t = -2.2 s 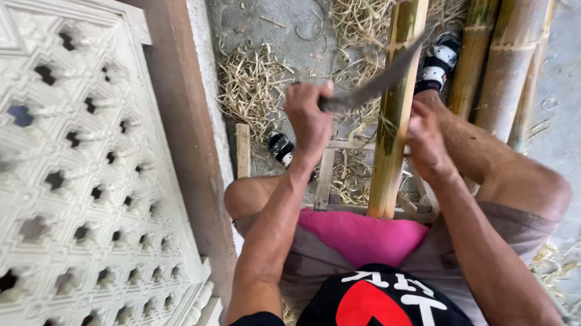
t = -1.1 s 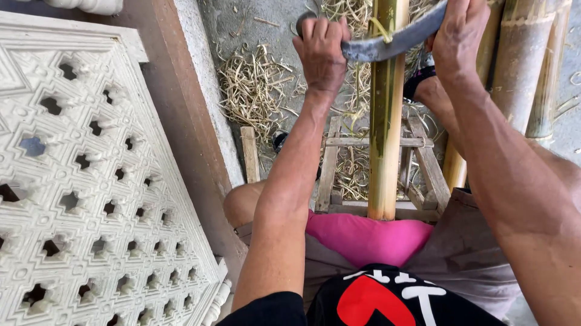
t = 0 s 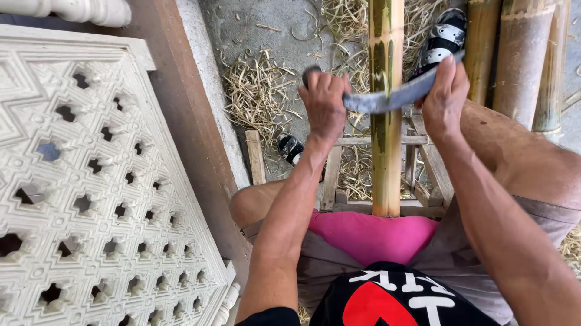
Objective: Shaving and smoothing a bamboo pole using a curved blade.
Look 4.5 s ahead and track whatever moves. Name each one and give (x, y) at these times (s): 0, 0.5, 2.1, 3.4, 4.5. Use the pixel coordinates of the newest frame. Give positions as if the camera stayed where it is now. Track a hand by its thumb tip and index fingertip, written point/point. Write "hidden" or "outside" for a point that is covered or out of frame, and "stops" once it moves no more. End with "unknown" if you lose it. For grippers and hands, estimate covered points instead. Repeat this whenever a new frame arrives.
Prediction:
curved metal blade with dark handle: (383, 101) outside (388, 3) hidden (386, 3)
left hand: (353, 78)/(345, 91) outside/(346, 2) outside unknown
right hand: (455, 56)/(437, 74) outside/(441, 10) (466, 1)/(443, 23) outside/(444, 8) outside/(450, 12)

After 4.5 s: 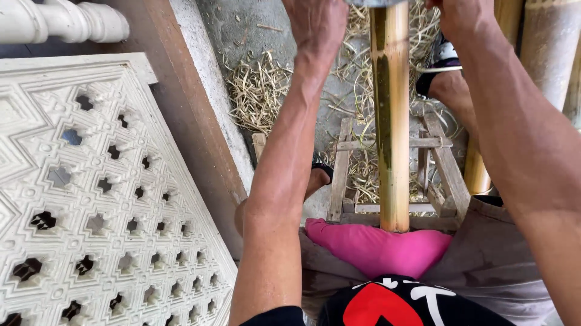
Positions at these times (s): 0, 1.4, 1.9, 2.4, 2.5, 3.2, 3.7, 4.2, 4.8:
curved metal blade with dark handle: (379, 2) (387, 138) (382, 138) (368, 23) (386, 91) (391, 115) (376, 38) (380, 186) (368, 21)
right hand: outside/(449, 8) (439, 89)/(431, 102) (434, 90)/(426, 105) outside/(433, 21) (442, 39)/(432, 59) (446, 67)/(435, 77) (453, 24)/(440, 43) (436, 156)/(426, 167) (455, 3)/(446, 12)

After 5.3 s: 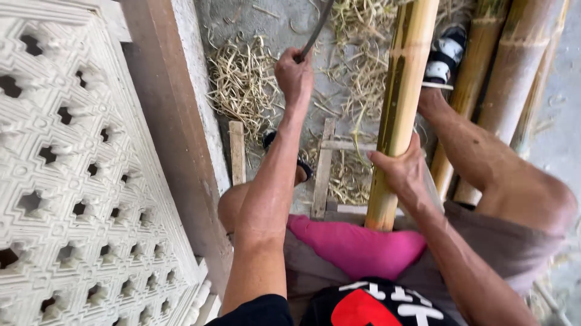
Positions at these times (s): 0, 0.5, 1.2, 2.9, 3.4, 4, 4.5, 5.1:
curved metal blade with dark handle: (316, 32) (384, 149) (407, 84) outside (394, 178) (418, 73) (415, 101) (404, 165)
left hand: (307, 43)/(305, 58) (351, 136)/(341, 147) (376, 55)/(363, 69) unknown
right hand: (373, 152)/(404, 132) (442, 161)/(431, 151) (492, 42)/(467, 57) outside/(473, 13) (454, 162)/(434, 171) (504, 41)/(477, 56) (493, 69)/(465, 85) (466, 144)/(443, 153)

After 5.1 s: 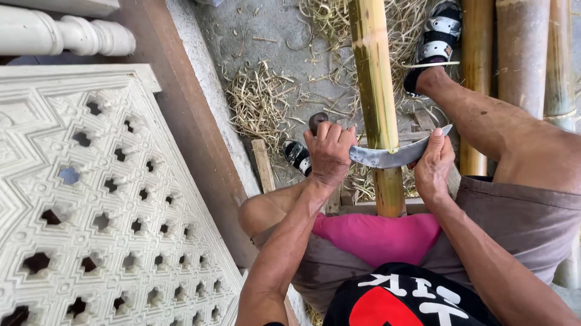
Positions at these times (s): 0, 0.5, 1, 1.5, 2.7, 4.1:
curved metal blade with dark handle: (383, 158) (375, 76) (357, 7) (379, 173) (376, 176) (371, 95)
left hand: (358, 129)/(348, 140) (344, 44)/(334, 58) unknown
right hand: (441, 127)/(424, 139) (448, 38)/(428, 52) outside (427, 138)/(421, 147) (416, 142)/(417, 148) (406, 57)/(417, 39)

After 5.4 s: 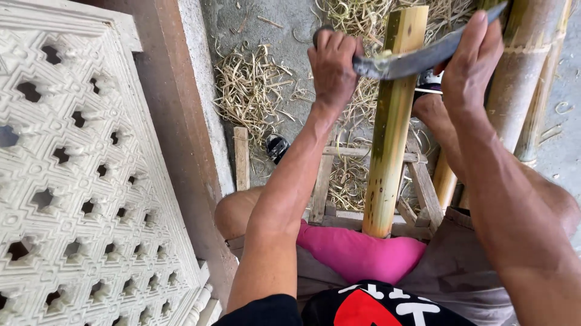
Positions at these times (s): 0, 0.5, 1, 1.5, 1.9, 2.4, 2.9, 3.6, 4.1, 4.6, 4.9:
curved metal blade with dark handle: (409, 63) (352, 22) (305, 168) (311, 183) (303, 171) (307, 165) (314, 177) (394, 201) (399, 123) (401, 136) (392, 179)
short green and yellow bamboo pole: (392, 122) (406, 132) (412, 133) (414, 142) (408, 150) (420, 149) (415, 158) (415, 127) stops
left hand: (363, 42)/(357, 55) (348, 56)/(339, 68) (274, 182)/(268, 185) (283, 191)/(273, 192) (276, 182)/(267, 184) (279, 180)/(272, 186) (294, 188)/(285, 195) (372, 179)/(360, 185) (374, 97)/(362, 108) (379, 114)/(369, 117) (372, 152)/(362, 161)
right hand: (482, 21)/(461, 34) (417, 97)/(434, 84) (383, 164)/(415, 150) (385, 180)/(415, 166) (386, 188)/(389, 169) (385, 190)/(404, 172) (384, 199)/(406, 181) (444, 182)/(432, 189) (471, 94)/(450, 109) (474, 100)/(454, 114) (456, 149)/(437, 163)

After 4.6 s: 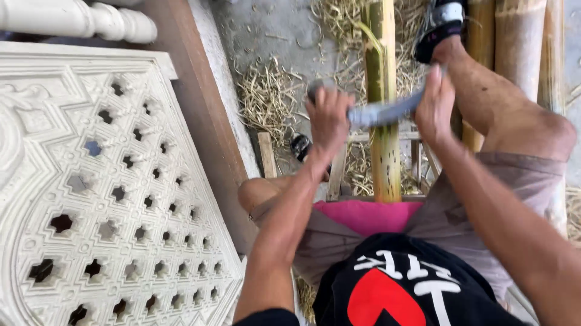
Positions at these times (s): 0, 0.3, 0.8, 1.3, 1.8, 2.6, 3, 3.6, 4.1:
curved metal blade with dark handle: (379, 113) (379, 153) (380, 82) (380, 76) (386, 137) (381, 17) (382, 173) (381, 67) (381, 53)
left hand: (355, 97)/(348, 100) (355, 130)/(347, 140) (354, 59)/(346, 69) (351, 63)/(347, 66) (365, 114)/(357, 123) outside/(344, 2) (365, 143)/(355, 148) (358, 41)/(348, 54) (356, 32)/(349, 41)
right hand: (438, 69)/(426, 85) (434, 117)/(422, 133) (447, 45)/(432, 61) (444, 23)/(427, 45) (445, 105)/(432, 123) outside/(432, 2) (436, 141)/(422, 157) (449, 25)/(429, 45) (448, 9)/(430, 29)

